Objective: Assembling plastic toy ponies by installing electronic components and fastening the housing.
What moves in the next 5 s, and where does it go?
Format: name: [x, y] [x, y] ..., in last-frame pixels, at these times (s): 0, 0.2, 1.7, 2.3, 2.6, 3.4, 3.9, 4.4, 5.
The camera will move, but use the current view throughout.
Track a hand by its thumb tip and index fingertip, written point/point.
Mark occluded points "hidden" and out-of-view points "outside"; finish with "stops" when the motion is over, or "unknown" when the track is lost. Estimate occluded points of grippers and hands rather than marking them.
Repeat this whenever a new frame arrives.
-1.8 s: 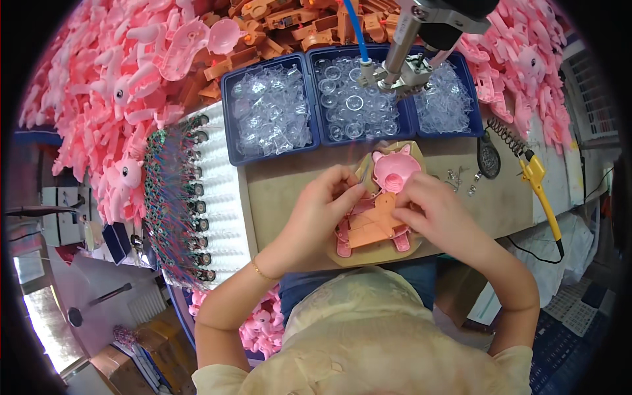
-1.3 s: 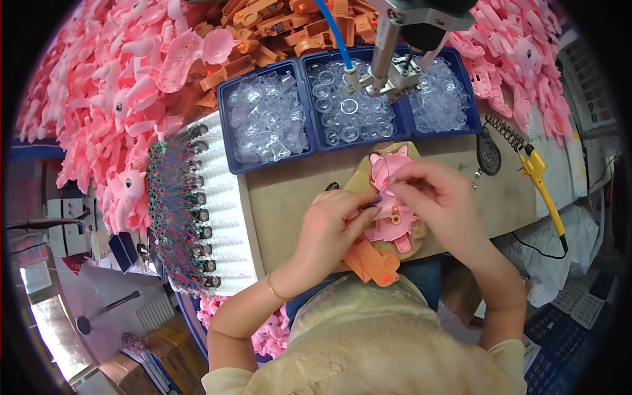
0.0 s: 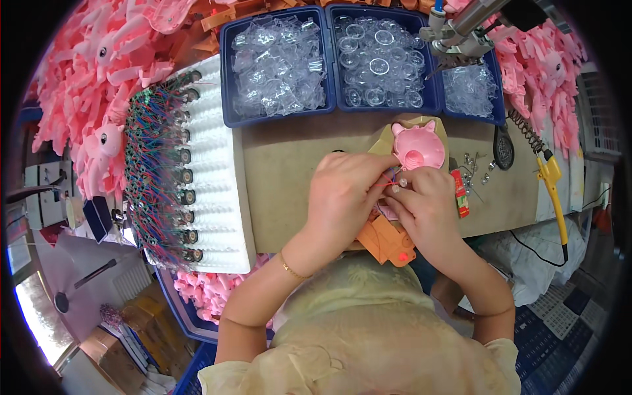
orange plastic gearbox: [386, 241] [386, 241] [387, 210] [389, 204] [395, 200] [379, 201] [397, 200] stops
wire harness with small round speaker: [339, 153] [339, 154] [334, 161] [335, 162] [335, 162] [333, 160] [374, 138] [377, 137] [403, 174]
left hand: [388, 174]/[393, 165] [385, 176]/[389, 165] [345, 183]/[337, 161] [343, 237]/[355, 213] [344, 224]/[367, 191] [357, 187]/[355, 178] [372, 180]/[366, 164] [366, 184]/[368, 173] [364, 196]/[376, 186]
right hand: [393, 201]/[391, 191] [395, 201]/[393, 191] [410, 226]/[397, 188] [411, 223]/[395, 182] [424, 230]/[429, 185] [387, 218]/[397, 209] [391, 156]/[386, 144] [427, 185]/[416, 164] [409, 162]/[403, 148]

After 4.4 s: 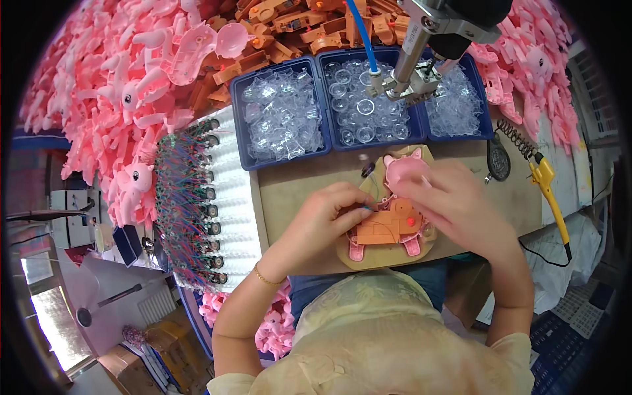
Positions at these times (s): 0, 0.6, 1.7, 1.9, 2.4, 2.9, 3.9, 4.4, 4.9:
wire harness with small round speaker: [368, 171] [394, 201] [418, 194] [412, 188] [401, 188] stops
left hand: [366, 212]/[367, 202] [364, 223]/[373, 213] [367, 214]/[368, 204] [368, 216]/[371, 207] [366, 214]/[369, 207] [364, 208]/[365, 203] [381, 251]/[386, 226] [379, 250]/[389, 232] [376, 257]/[398, 241]
right hand: [418, 208]/[405, 191] [401, 189]/[393, 177] [426, 202]/[430, 189] [420, 193]/[424, 182] [411, 192]/[410, 180] [410, 212]/[411, 205] [424, 249]/[425, 232] [436, 245]/[439, 238] [431, 226]/[433, 218]

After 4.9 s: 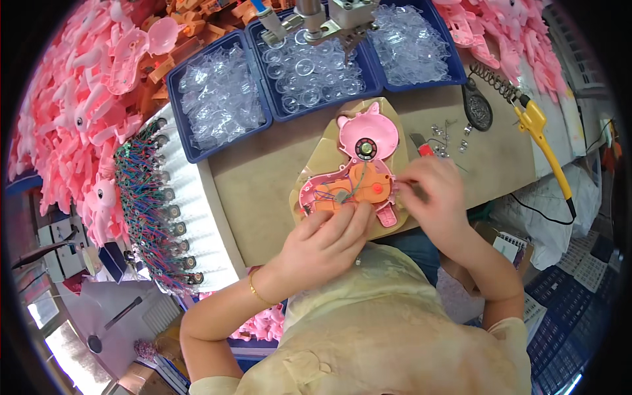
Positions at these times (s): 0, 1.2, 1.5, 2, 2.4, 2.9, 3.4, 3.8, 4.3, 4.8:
pink pony half shell with eye: hidden hidden hidden hidden hidden hidden [96, 60] [89, 82] [57, 147] [314, 220]
clear round plastic piece: hidden hidden hidden hidden hidden hidden hidden [426, 163] [406, 198] [398, 191]
left hand: [347, 233]/[369, 211] [353, 242]/[372, 211] [354, 243]/[373, 212] [354, 242]/[373, 212] [358, 248]/[374, 216] [354, 247]/[370, 214] [107, 75]/[95, 82] [101, 102]/[100, 101] [54, 181]/[48, 176] [294, 276]/[299, 277]
right hand: [406, 189]/[406, 180] [405, 195]/[405, 187] [406, 198]/[407, 185] [408, 202]/[406, 190] [405, 194]/[403, 180] [305, 84]/[303, 83] [307, 130]/[290, 125] [438, 168]/[424, 158] [410, 217]/[412, 191] [372, 264]/[342, 211]

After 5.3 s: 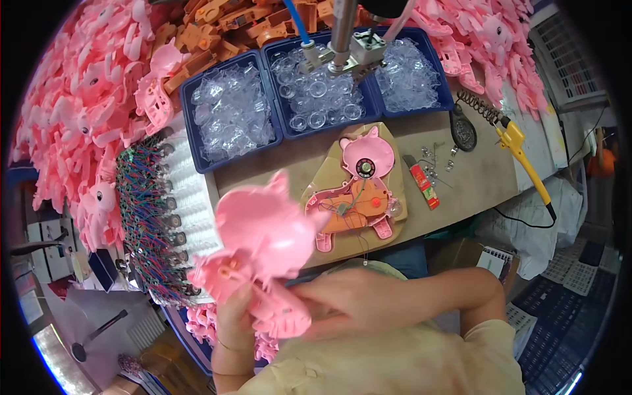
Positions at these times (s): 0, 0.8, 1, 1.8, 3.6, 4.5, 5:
pink pony half shell with eye: [262, 257] [303, 196] [324, 202] [336, 199] [368, 201] [383, 188] [353, 195]
left hand: [236, 287]/[263, 248] [296, 218]/[295, 202] [326, 227]/[317, 213] [341, 234]/[328, 215] [328, 241]/[334, 206] [338, 251]/[347, 218] [353, 248]/[362, 223]
right hand: [316, 329]/[296, 295] [359, 253]/[354, 247] [361, 246]/[357, 240] [358, 232]/[354, 219] [424, 197]/[424, 167] [382, 209]/[361, 186] [358, 217]/[341, 173]

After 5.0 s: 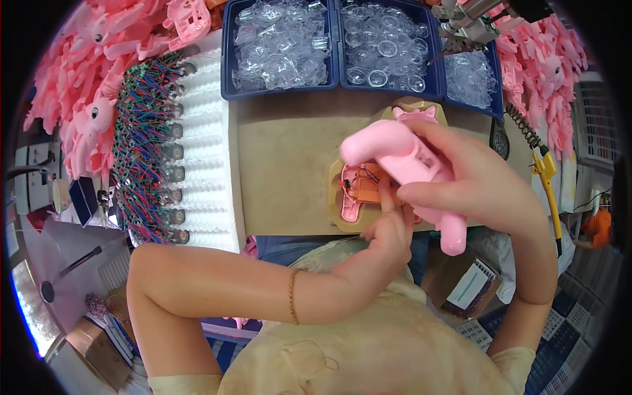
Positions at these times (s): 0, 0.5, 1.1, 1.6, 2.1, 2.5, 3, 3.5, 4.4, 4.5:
pink pony half shell with eye: [407, 168] [397, 176] [394, 173] [392, 170] [413, 164] [408, 163] [406, 165] [411, 161] [407, 159] [404, 159]
left hand: [373, 225]/[390, 201] [341, 257]/[358, 237] [334, 213]/[344, 186] [365, 197]/[363, 160] [381, 212]/[411, 160] [391, 211]/[411, 161] [396, 208]/[406, 167] [400, 208]/[417, 164] stops
right hand: [411, 194]/[396, 141] [407, 214]/[383, 159] [413, 212]/[386, 157] [407, 211]/[385, 158] [409, 218]/[399, 235] [431, 207]/[435, 191] [407, 109]/[410, 108] [456, 126]/[449, 125] [414, 111]/[413, 111] [433, 103]/[429, 103]

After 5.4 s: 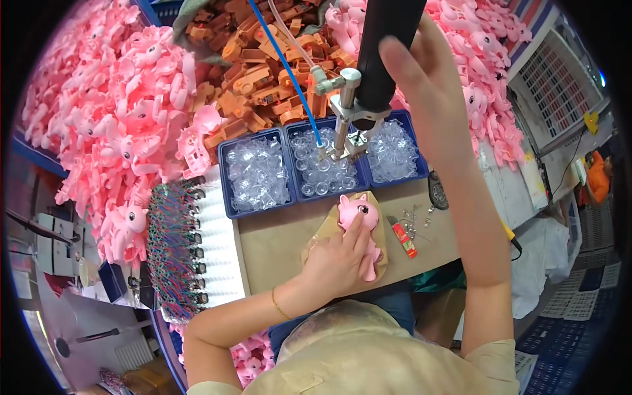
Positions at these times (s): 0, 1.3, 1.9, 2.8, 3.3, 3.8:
pink pony half shell with eye: [357, 229] [359, 234] [361, 234] [361, 233] [360, 235] [350, 245]
black hanging power screwdriver: [380, 59] [437, 115] [456, 178] [483, 226] [447, 244] hidden
left hand: [369, 259]/[363, 232] [367, 255]/[365, 222] [357, 257]/[363, 220] [370, 269]/[363, 225] [374, 270]/[363, 222] [316, 204]/[313, 192]
right hand: [391, 50]/[399, 24] [429, 91]/[412, 71] [508, 152]/[463, 89] [555, 187]/[497, 111] [526, 223]/[478, 140] unknown

